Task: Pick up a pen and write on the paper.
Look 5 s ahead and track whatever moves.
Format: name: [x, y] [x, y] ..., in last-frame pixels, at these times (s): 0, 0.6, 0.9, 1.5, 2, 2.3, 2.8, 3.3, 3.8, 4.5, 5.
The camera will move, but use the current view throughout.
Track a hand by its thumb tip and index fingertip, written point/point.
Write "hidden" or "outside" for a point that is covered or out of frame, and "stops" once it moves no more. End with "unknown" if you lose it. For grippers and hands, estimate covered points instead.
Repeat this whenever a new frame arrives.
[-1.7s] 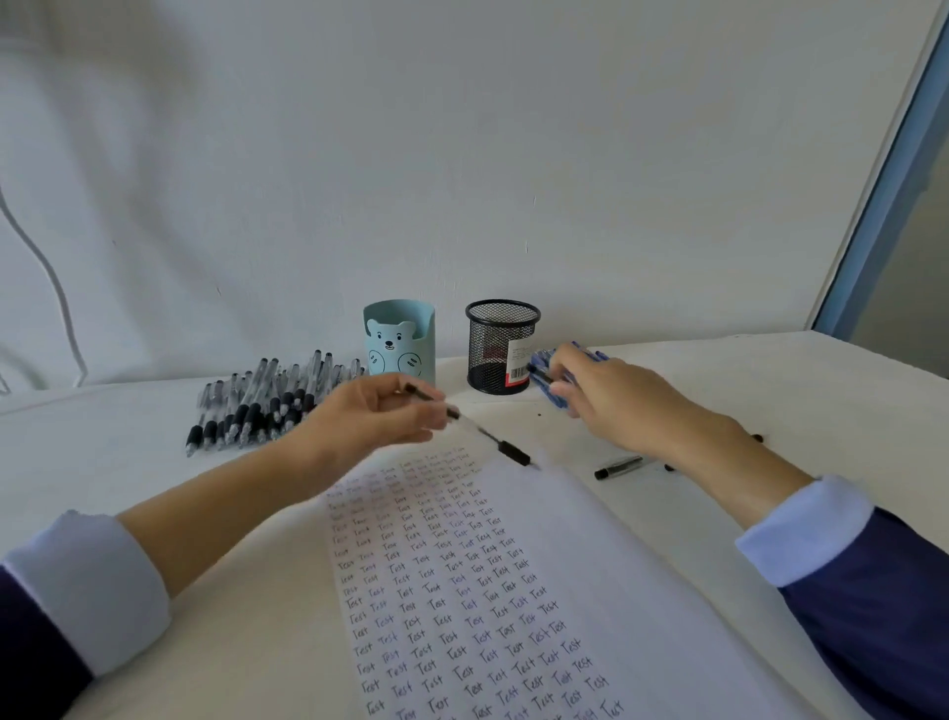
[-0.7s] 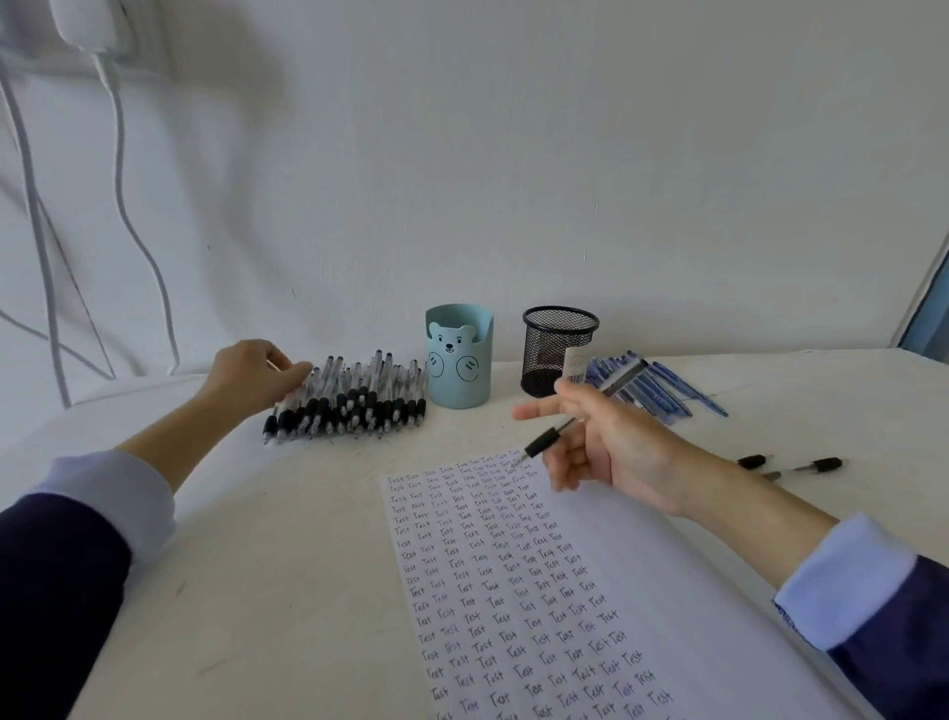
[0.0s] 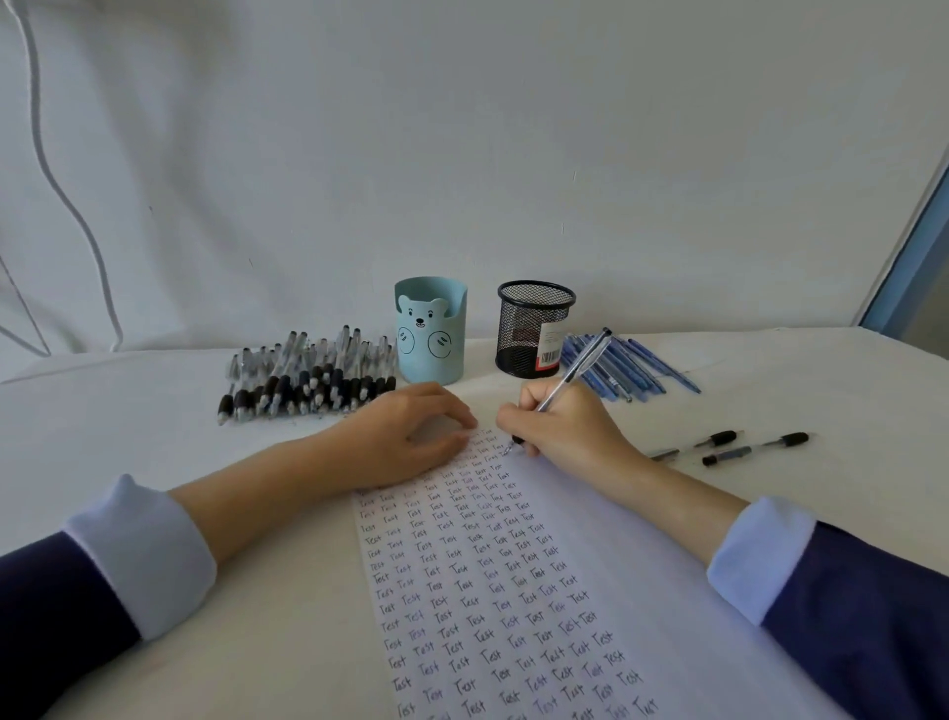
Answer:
clear pen with black grip: [558, 390] [556, 391] [554, 392] [559, 390] [583, 381] [565, 379] [519, 464] [522, 449] [311, 328] hidden hidden
clear pen with black grip: [691, 447] [691, 447] [691, 447] [691, 447] [691, 447] [691, 447] [664, 443] [642, 440] [567, 361] [578, 375] [571, 396]
left hand: [468, 438]/[479, 425] [463, 436]/[475, 424] [463, 438]/[475, 426] [463, 438]/[473, 426] [463, 437]/[474, 425] [463, 438]/[476, 425] [465, 438]/[473, 424] [495, 458]/[494, 440] [315, 281]/[321, 297] [291, 288]/[286, 306] [472, 444]/[484, 429]
right hand: [502, 414]/[527, 436] [500, 417]/[527, 437] [502, 419]/[527, 438] [506, 416]/[536, 436] [521, 391]/[530, 427] [537, 348]/[513, 357] [518, 449]/[489, 421] [625, 448]/[621, 440] [515, 341]/[514, 377] [571, 324]/[510, 369] [501, 424]/[541, 444]

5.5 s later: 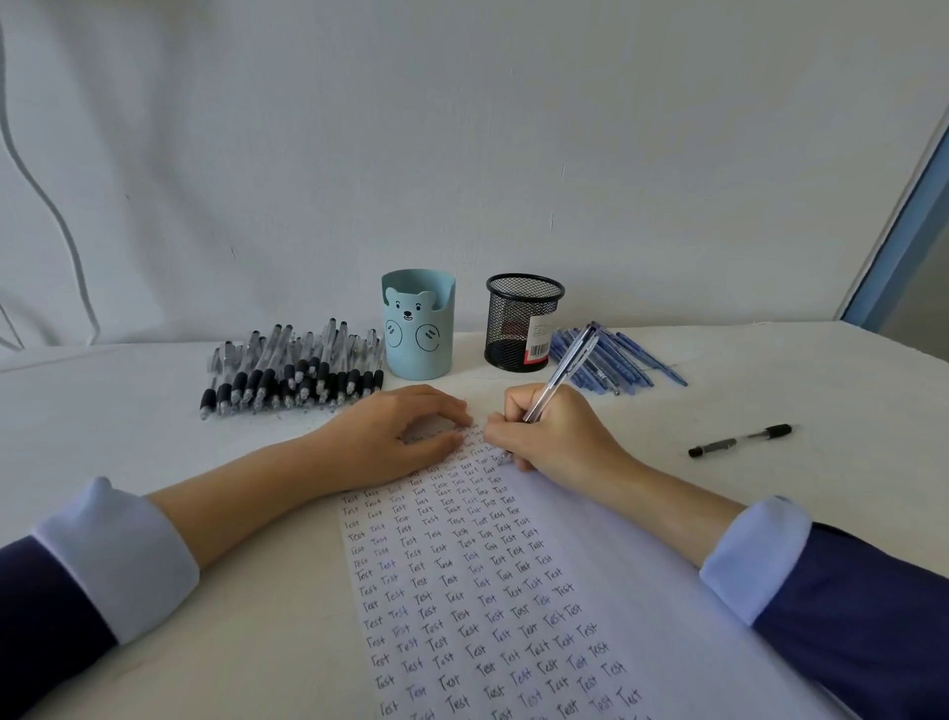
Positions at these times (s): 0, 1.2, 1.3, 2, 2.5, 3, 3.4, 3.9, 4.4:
clear pen with black grip: [552, 390] [551, 390] [549, 390] [560, 362] [499, 442] [519, 451] [519, 451] [325, 299] [258, 355]
clear pen with black grip: [740, 441] [740, 441] [740, 441] [740, 441] [740, 441] [752, 442] [646, 410] [536, 392] [536, 408]
left hand: [462, 438]/[472, 422] [461, 440]/[473, 422] [461, 440]/[473, 422] [455, 435]/[468, 418] [442, 424]/[458, 411] [453, 411]/[462, 405] [494, 473]/[496, 442] [297, 278]/[279, 263] [287, 317]/[271, 320]
right hand: [487, 422]/[521, 443] [496, 421]/[525, 440] [500, 422]/[532, 442] [525, 338]/[519, 353] [498, 442]/[462, 420] [720, 447]/[693, 426] [632, 412]/[625, 409] [532, 401]/[503, 390] [484, 427]/[556, 428]

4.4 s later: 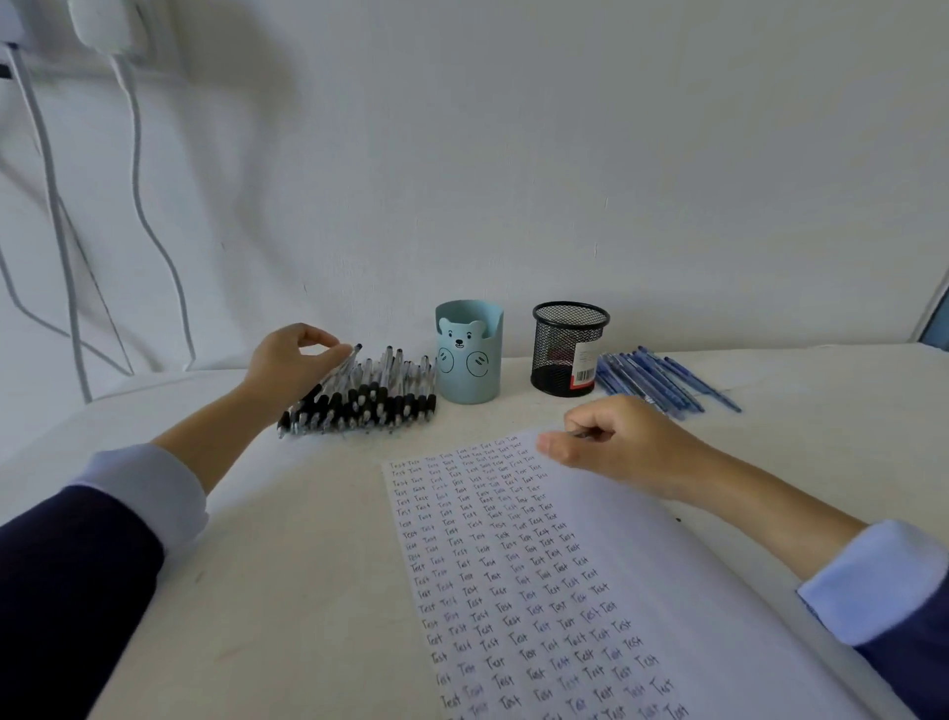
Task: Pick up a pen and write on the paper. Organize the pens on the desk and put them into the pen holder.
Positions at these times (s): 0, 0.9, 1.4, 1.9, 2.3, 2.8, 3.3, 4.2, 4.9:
clear pen with black grip: [584, 432] [592, 414] [593, 417] [594, 416] [596, 415] [598, 413] [576, 415] [559, 436] hidden
left hand: [351, 346]/[337, 348] [510, 464]/[517, 441] [505, 462]/[513, 443] [503, 461]/[512, 442] [502, 462]/[511, 442] [503, 462]/[512, 442] [493, 449]/[504, 430] [503, 421]/[506, 422] [375, 347]/[370, 350]
right hand: [533, 450]/[603, 452] [525, 440]/[559, 462] [537, 446]/[560, 464] [539, 446]/[563, 463] [543, 447]/[564, 464] [547, 442]/[573, 462] [566, 415]/[542, 406] [619, 356]/[568, 390] [585, 414]/[568, 420]

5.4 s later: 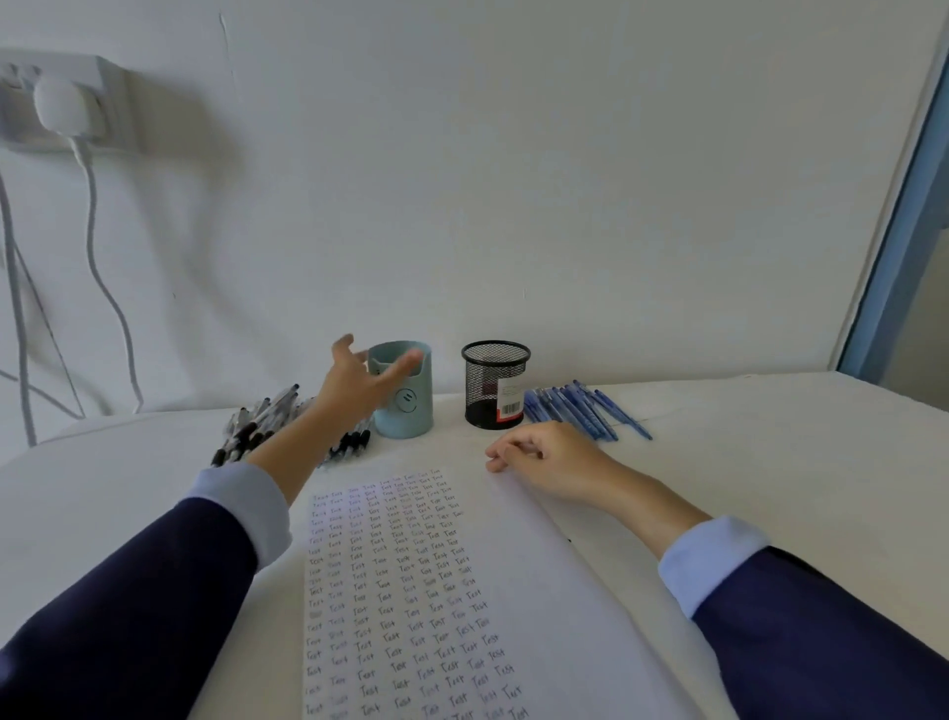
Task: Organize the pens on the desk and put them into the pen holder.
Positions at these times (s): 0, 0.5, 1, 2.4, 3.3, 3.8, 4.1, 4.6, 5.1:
teal bear pen holder: [400, 389] [418, 389] [452, 447] [459, 450] stops
bunch of blue pens: [589, 408] [589, 408] [589, 408] [581, 413] [587, 414] [593, 279] [482, 343] [436, 406] [436, 406]
left hand: [416, 353]/[351, 337] [448, 396]/[395, 370] [487, 465]/[432, 410] [485, 475]/[449, 415] stops
right hand: [498, 446]/[485, 456] [529, 414]/[515, 428] [573, 391]/[605, 400] [580, 423]/[598, 431] [569, 414]/[592, 422] [564, 249]/[570, 269] [447, 341]/[439, 364] [542, 379]/[560, 385] [548, 422]/[555, 434]

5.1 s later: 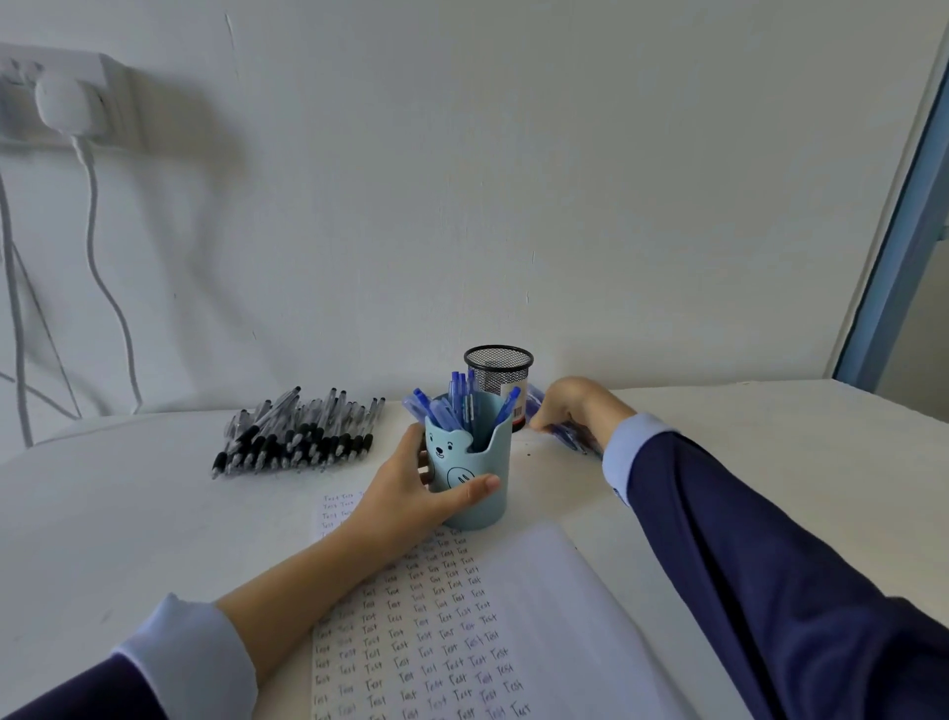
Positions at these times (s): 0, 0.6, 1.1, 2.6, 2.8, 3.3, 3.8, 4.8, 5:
teal bear pen holder: [469, 460] [481, 489] [481, 492] [471, 479] [468, 483] [467, 498] [463, 488] [554, 425] [588, 416]
black mesh pen holder: [498, 379] [498, 379] [498, 379] [498, 379] [498, 379] [498, 379] [498, 379] [665, 392] [686, 391]
bunch of blue pens: [558, 423] [578, 455] [588, 459] [490, 402] [520, 364] stops
single blue pen: hidden hidden hidden [488, 489] [488, 489] [496, 485] [426, 389] hidden hidden
left hand: [499, 480]/[458, 421] [498, 481]/[460, 424] [493, 481]/[458, 431] [494, 482]/[460, 422] [493, 483]/[459, 426] [495, 484]/[459, 430] [493, 481]/[457, 425] [552, 427]/[517, 394] [575, 418]/[544, 390]
right hand: [552, 428]/[559, 440] [533, 444]/[580, 449] [550, 464]/[577, 452] [466, 360]/[457, 347] [488, 333]/[493, 328] [481, 513]/[505, 523] [484, 282]/[492, 326] [663, 376]/[674, 365] [673, 375]/[684, 363]

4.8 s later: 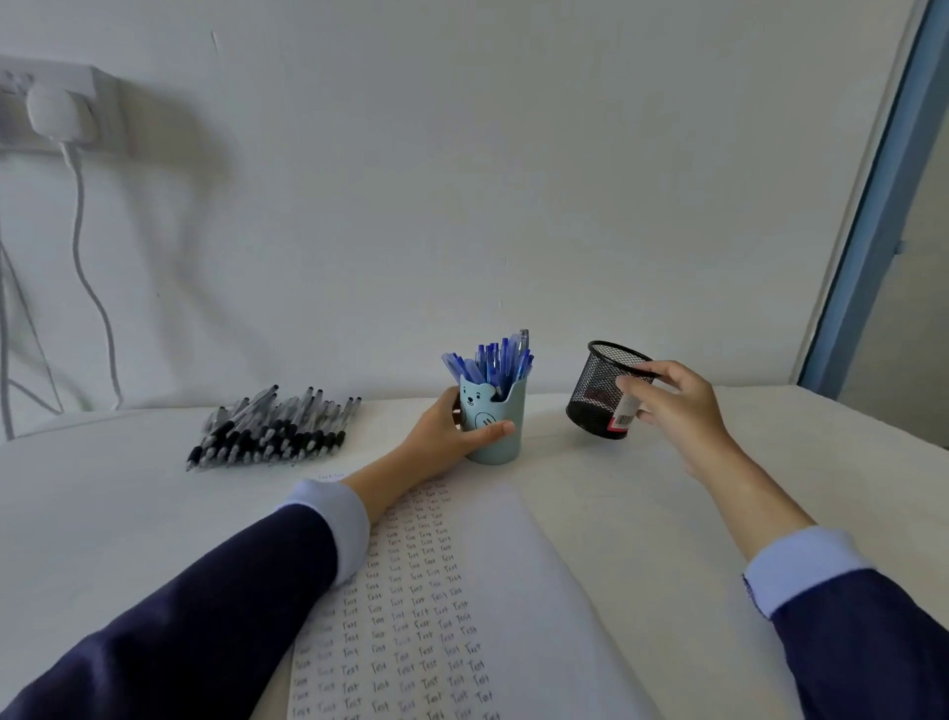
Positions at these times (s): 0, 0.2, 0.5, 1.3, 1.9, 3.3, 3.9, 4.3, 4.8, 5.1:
teal bear pen holder: [492, 417] [530, 410] [502, 395] [493, 414] [424, 417] stops
black mesh pen holder: [608, 390] [625, 390] [618, 400] [586, 414] [375, 492] [370, 489] [373, 489] [374, 491] [374, 497] [429, 469]
bunch of black-grip pens: [239, 429] [239, 429] [239, 429] [239, 429] [239, 429] [198, 386] [360, 354] [369, 382] [369, 434] [369, 434]
clear pen with black grip: hidden hidden hidden hidden hidden hidden [422, 403] [451, 374] [418, 430] hidden
left hand: [513, 425]/[485, 394] [536, 417]/[512, 391] [503, 399]/[478, 380] [499, 427]/[462, 395] [240, 372]/[243, 384] [234, 381]/[226, 396] [389, 354]/[388, 367] [402, 377]/[404, 395] [272, 304]/[340, 349] [305, 392]/[249, 409]
right hand: [620, 378]/[630, 368] [629, 377]/[639, 366] [623, 382]/[637, 375] [597, 402]/[609, 391] [420, 483]/[423, 454] [387, 520]/[372, 455] [391, 468]/[392, 418] [474, 341]/[450, 359] [374, 504]/[410, 419] [426, 488]/[427, 426]

